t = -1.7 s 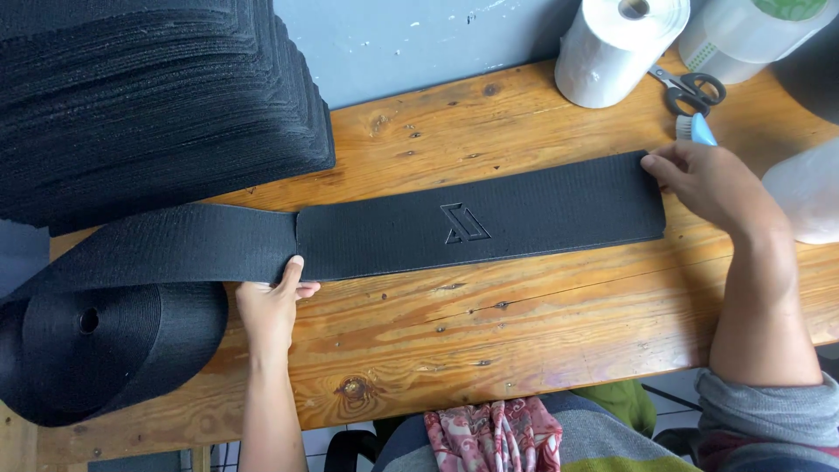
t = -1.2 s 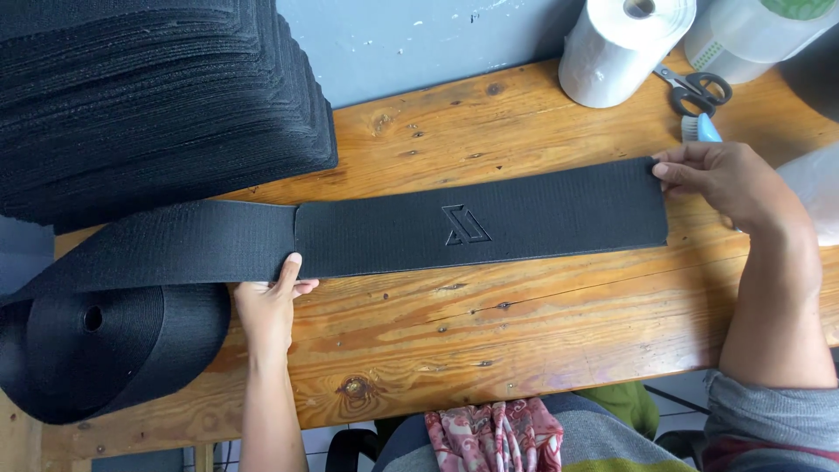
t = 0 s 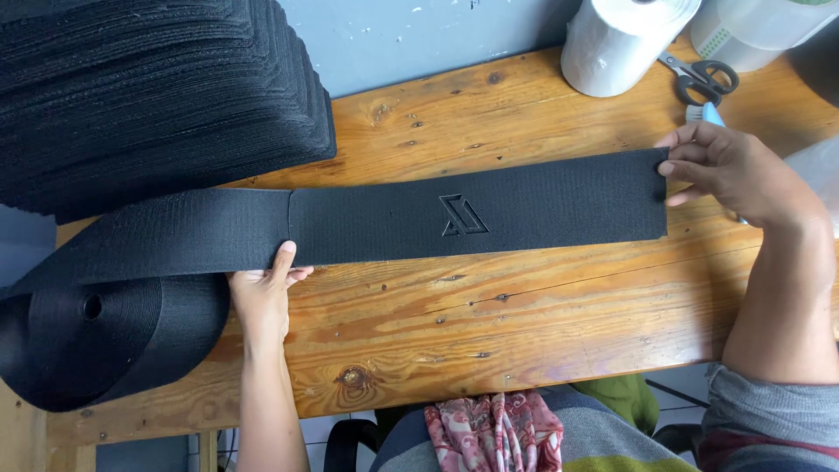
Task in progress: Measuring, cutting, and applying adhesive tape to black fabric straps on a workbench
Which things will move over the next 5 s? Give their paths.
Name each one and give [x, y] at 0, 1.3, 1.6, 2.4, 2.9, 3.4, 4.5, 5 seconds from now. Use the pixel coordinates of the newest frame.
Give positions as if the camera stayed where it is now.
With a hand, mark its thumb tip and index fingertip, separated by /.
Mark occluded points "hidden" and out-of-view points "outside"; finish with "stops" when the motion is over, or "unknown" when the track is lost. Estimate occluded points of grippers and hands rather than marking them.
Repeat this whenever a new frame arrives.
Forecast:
black strap piece with cut-out logo: [478, 212] [473, 212] [476, 212] [510, 212] [488, 213] [506, 206] [532, 212] [532, 212]
roll of black webbing: [121, 295] [122, 296] [115, 307] [85, 318] stops
light blue brush: [708, 118] [708, 118] [708, 118] [708, 118] [708, 118] [708, 118] hidden [600, 230]
left hand: [290, 246]/[284, 242] [287, 249]/[285, 252] [294, 249]/[291, 254] [318, 304]/[318, 297] [342, 255]/[333, 210] [374, 284]/[348, 212] [402, 291]/[374, 227] [403, 293]/[375, 228]
right hand: [666, 166]/[665, 154] [661, 188]/[632, 154] [663, 187]/[633, 149] [683, 183]/[656, 150] [674, 183]/[647, 148] [695, 169]/[662, 134] unknown

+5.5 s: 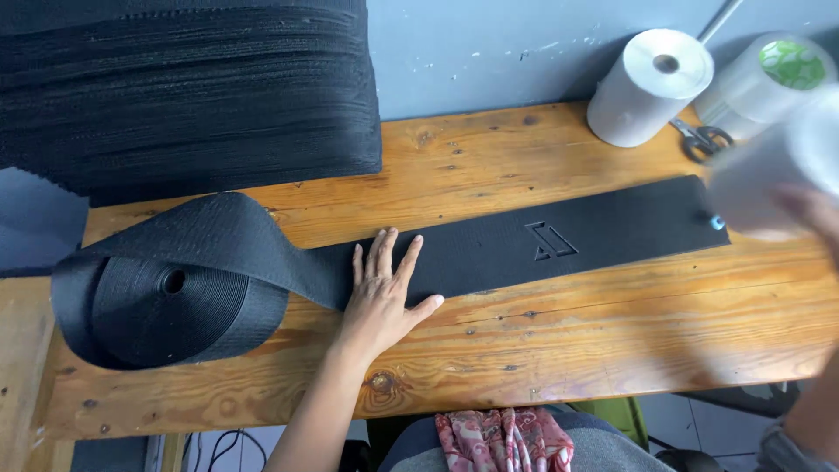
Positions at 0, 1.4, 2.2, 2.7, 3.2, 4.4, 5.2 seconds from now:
roll of black webbing: [180, 281] [180, 281] [180, 281] [180, 281] [180, 281] [208, 274] [209, 287]
light blue brush: [718, 222] [758, 197] [766, 194] stops
white plastic film roll: [780, 173] [449, 112] stops
black-handled scissors: [699, 139] [699, 139] [698, 141] [740, 166] [725, 162] stops
right hand: [745, 183]/[801, 117] [739, 180]/[752, 165] [703, 153]/[713, 137] [758, 175]/[751, 169] [706, 182]/[714, 183] [717, 189]/[715, 186] [721, 189]/[728, 183]

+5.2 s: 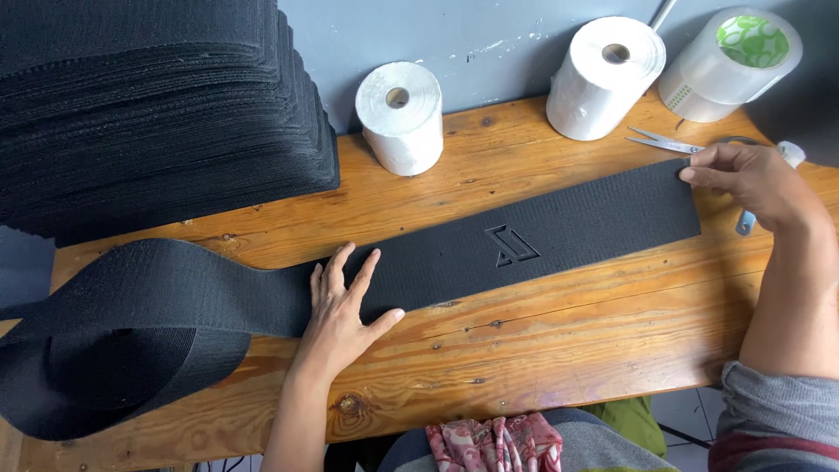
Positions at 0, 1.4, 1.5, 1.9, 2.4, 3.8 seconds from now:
black strap piece with cut-out logo: [524, 240] [571, 224] [572, 223] [569, 224] [547, 230] [558, 228]
roll of black webbing: [134, 334] [132, 338] [131, 336] [134, 335] [128, 332] [146, 323]
left hand: [398, 311]/[377, 252] [443, 306]/[412, 245] [444, 307]/[414, 246] [446, 303]/[417, 243] [446, 300]/[417, 240] [383, 259]/[377, 231]
right hand: [685, 176]/[692, 169] [701, 152]/[692, 151] [700, 152]/[693, 147] [716, 145]/[714, 140] [441, 282]/[430, 241] [444, 289]/[436, 239]

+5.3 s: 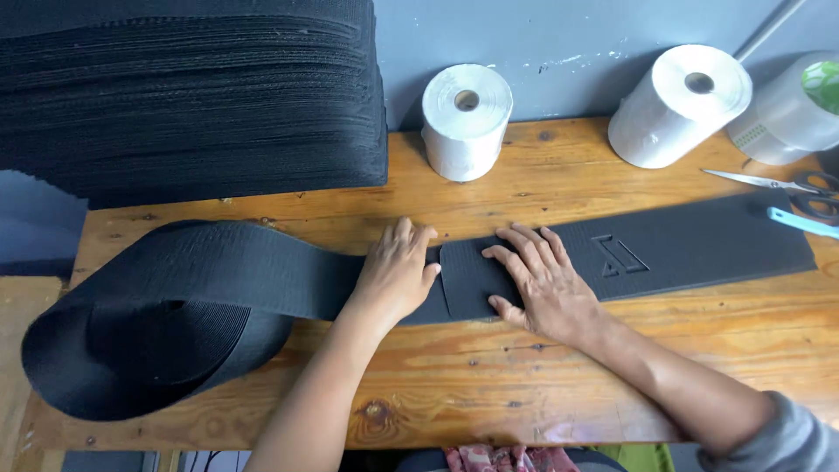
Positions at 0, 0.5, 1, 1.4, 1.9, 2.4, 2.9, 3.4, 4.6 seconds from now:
black strap piece with cut-out logo: [633, 252] [625, 243] [619, 248] [622, 257] [628, 249] [628, 252] [613, 240] [639, 219] [602, 214]
roll of black webbing: [170, 312] [165, 313] [167, 312] [173, 307] [173, 309] [174, 310] [207, 299] [239, 279] [236, 281]
left hand: [434, 267]/[429, 239] [446, 277]/[428, 235] [445, 277]/[425, 248] [453, 288]/[430, 250] [445, 284]/[425, 240] [446, 283]/[434, 246] [427, 261]/[413, 224] [442, 236]/[416, 224] [426, 234]/[408, 219]
right hand: [491, 303]/[490, 252] [491, 299]/[489, 246] [488, 299]/[487, 245] [491, 302]/[486, 248] [486, 302]/[483, 248] [485, 301]/[486, 248] [590, 227]/[590, 194] [756, 194]/[761, 181] [810, 184]/[810, 178]

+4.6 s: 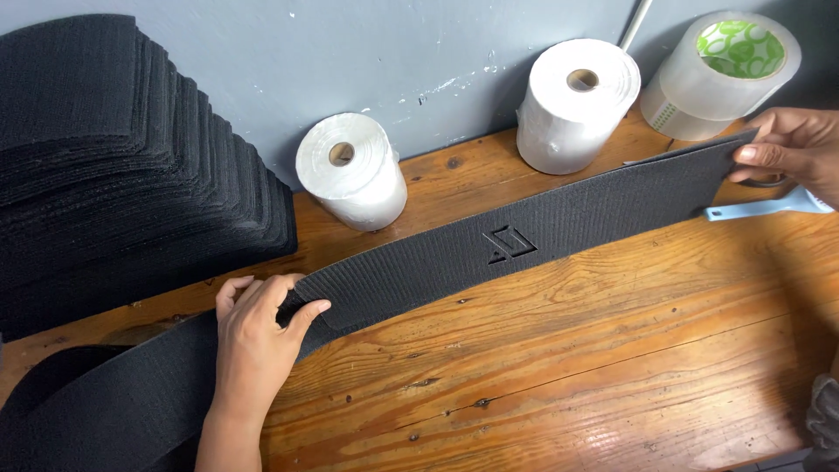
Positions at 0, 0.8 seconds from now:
right hand: [739, 153]/[738, 147] [738, 160]/[754, 165]

